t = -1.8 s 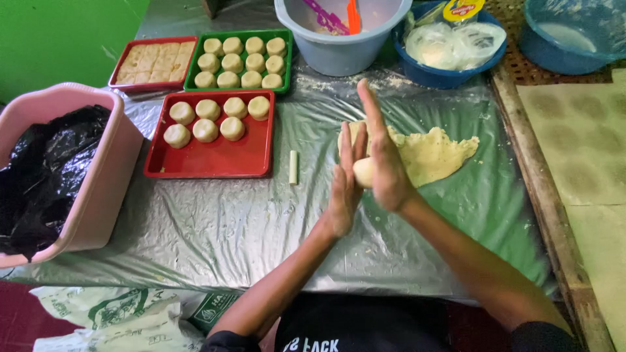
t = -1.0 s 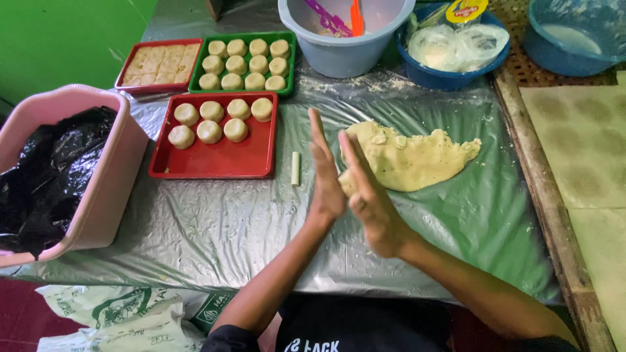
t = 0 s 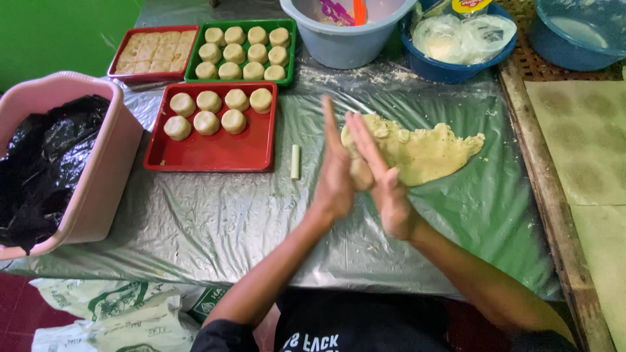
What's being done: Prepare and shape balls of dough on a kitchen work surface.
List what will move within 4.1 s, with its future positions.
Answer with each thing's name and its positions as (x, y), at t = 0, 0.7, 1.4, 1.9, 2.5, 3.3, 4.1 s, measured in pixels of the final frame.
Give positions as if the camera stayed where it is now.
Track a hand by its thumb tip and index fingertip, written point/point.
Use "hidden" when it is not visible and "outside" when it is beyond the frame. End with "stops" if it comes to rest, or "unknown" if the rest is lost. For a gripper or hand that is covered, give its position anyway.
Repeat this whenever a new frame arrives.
round dough ball: (361, 174) (359, 175) (357, 175) (349, 173) (358, 173) (354, 161) (361, 155)
left hand: (346, 135)/(327, 97) (396, 203)/(368, 129) (335, 139)/(318, 93) (311, 129)/(316, 91) (354, 140)/(329, 93) (332, 109)/(346, 110) (373, 160)/(356, 130)
right hand: (399, 170)/(356, 110) (405, 133)/(369, 103) (374, 166)/(355, 127) (355, 178)/(348, 127) (375, 175)/(353, 116) (345, 176)/(346, 144) (355, 167)/(355, 139)

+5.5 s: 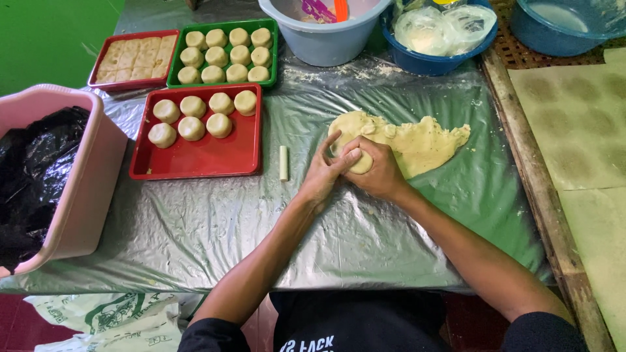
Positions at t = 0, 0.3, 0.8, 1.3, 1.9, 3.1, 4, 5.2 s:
round dough ball: (358, 159) (357, 162) (354, 160) (349, 159) (350, 158) (342, 157) stops
left hand: (356, 154)/(337, 133) (357, 158)/(331, 126) (361, 165)/(339, 130) (354, 155)/(337, 130) (359, 160)/(339, 130) (366, 165)/(354, 160) (361, 174)/(349, 167) (364, 171)/(351, 163)
right hand: (342, 166)/(341, 155) (340, 170)/(335, 147) (338, 172)/(338, 149) (341, 171)/(335, 141) (344, 171)/(338, 145) (336, 167)/(333, 142) (331, 172)/(328, 155) (347, 164)/(332, 148)

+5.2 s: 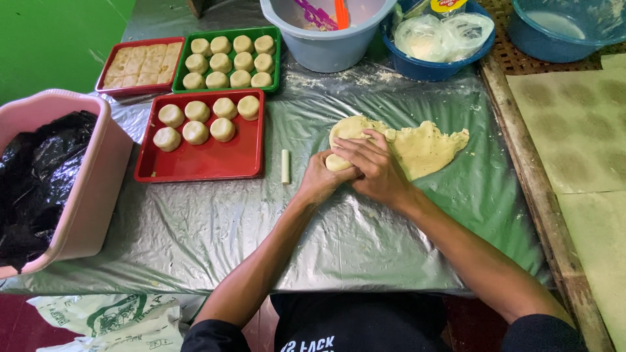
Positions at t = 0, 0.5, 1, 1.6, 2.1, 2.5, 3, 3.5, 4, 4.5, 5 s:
round dough ball: (339, 162) (339, 159) (335, 160) (336, 162) (352, 161) (358, 166) (356, 161) (357, 167) (352, 162) stops
left hand: (364, 172)/(351, 165) (367, 169)/(355, 157) (366, 174)/(353, 160) (354, 160)/(343, 138) (362, 167)/(339, 128) (364, 169)/(342, 133) (366, 172)/(341, 128) (364, 171)/(343, 133) (361, 168)/(337, 132) (359, 162)/(339, 132) (367, 175)/(342, 133)
right hand: (347, 165)/(333, 150) (342, 162)/(337, 145) (342, 166)/(333, 151) (334, 175)/(333, 147) (339, 168)/(338, 142) (340, 168)/(342, 149) (341, 168)/(341, 149) (338, 174)/(337, 161) (345, 175)/(338, 153) stops

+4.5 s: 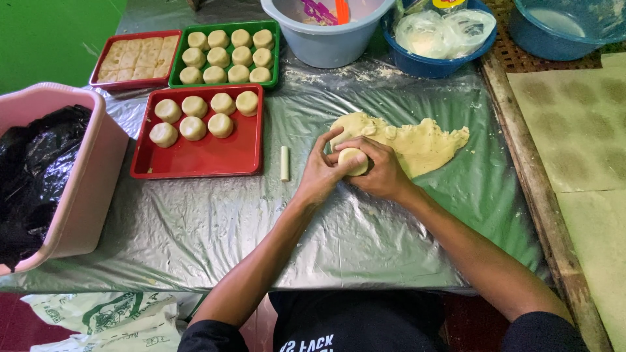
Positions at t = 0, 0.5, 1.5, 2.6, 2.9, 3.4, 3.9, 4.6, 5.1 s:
round dough ball: (353, 161) (355, 160) (348, 160) (364, 127) (360, 90) (220, 116) (232, 123) (241, 120) (241, 120)
left hand: (359, 160)/(339, 130) (367, 174)/(342, 131) (358, 158)/(340, 131) (349, 157)/(338, 143) (366, 177)/(361, 167) (347, 180)/(350, 171) (342, 184)/(338, 191) (367, 186)/(368, 179) (404, 140)/(404, 123)
right hand: (341, 171)/(339, 151) (344, 169)/(339, 150) (338, 174)/(336, 148) (356, 143)/(368, 107) (363, 109)/(360, 73) (226, 130)/(215, 104) (231, 133)/(227, 116) (400, 113)/(400, 104) (418, 112)/(423, 112)

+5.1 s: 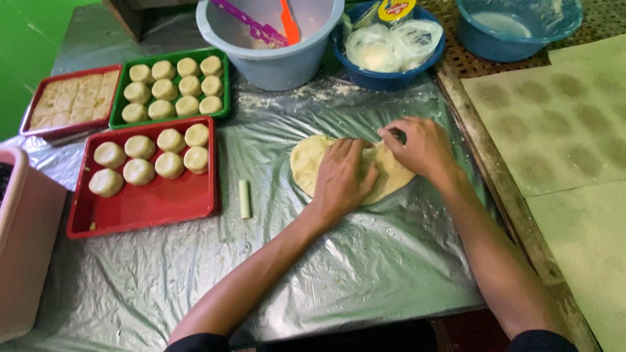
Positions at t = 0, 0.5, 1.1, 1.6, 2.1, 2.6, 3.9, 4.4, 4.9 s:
irregular lump of dough: hidden hidden (389, 142) (391, 140) (390, 136) (399, 130) (413, 114) (430, 115) (351, 134)
left hand: (372, 165)/(370, 147) (398, 167)/(378, 135) (397, 160)/(373, 146) (388, 158)/(372, 147) (382, 153)/(373, 135) (383, 151)/(378, 137) (404, 169)/(390, 156) (399, 176)/(395, 159) (379, 142)/(339, 97)
right hand: (384, 134)/(389, 132) (389, 129)/(401, 137) (414, 118)/(424, 150) (389, 144)/(394, 136) (377, 140)/(395, 145) (390, 125)/(401, 140) (412, 97)/(413, 130) (439, 91)/(426, 122) (361, 155)/(350, 128)

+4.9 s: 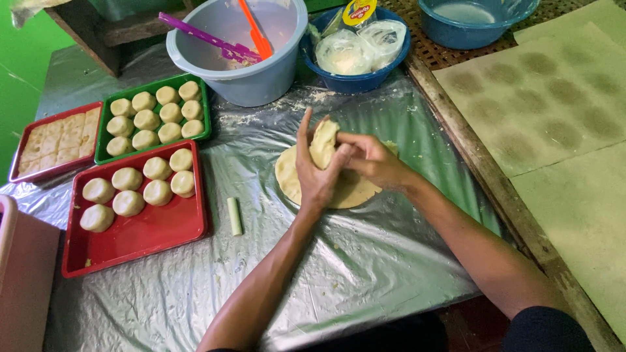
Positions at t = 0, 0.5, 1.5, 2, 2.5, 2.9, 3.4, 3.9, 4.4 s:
irregular lump of dough: (324, 143) (309, 150) hidden hidden (314, 166) (303, 154) (286, 146) (300, 145) (300, 153)
left hand: (351, 147)/(307, 108) (322, 131)/(322, 135) (292, 133)/(341, 125) (310, 137)/(326, 116) (335, 144)/(340, 139) (323, 134)/(326, 143) (302, 126)/(299, 143) (314, 131)/(316, 123) (307, 134)/(317, 138)
right hand: (338, 161)/(324, 136) (322, 164)/(323, 155) (326, 152)/(327, 145) (354, 128)/(360, 164) (315, 176)/(310, 133) (342, 149)/(339, 113) (348, 139)/(346, 130) (332, 167)/(329, 156) (333, 153)/(334, 148)

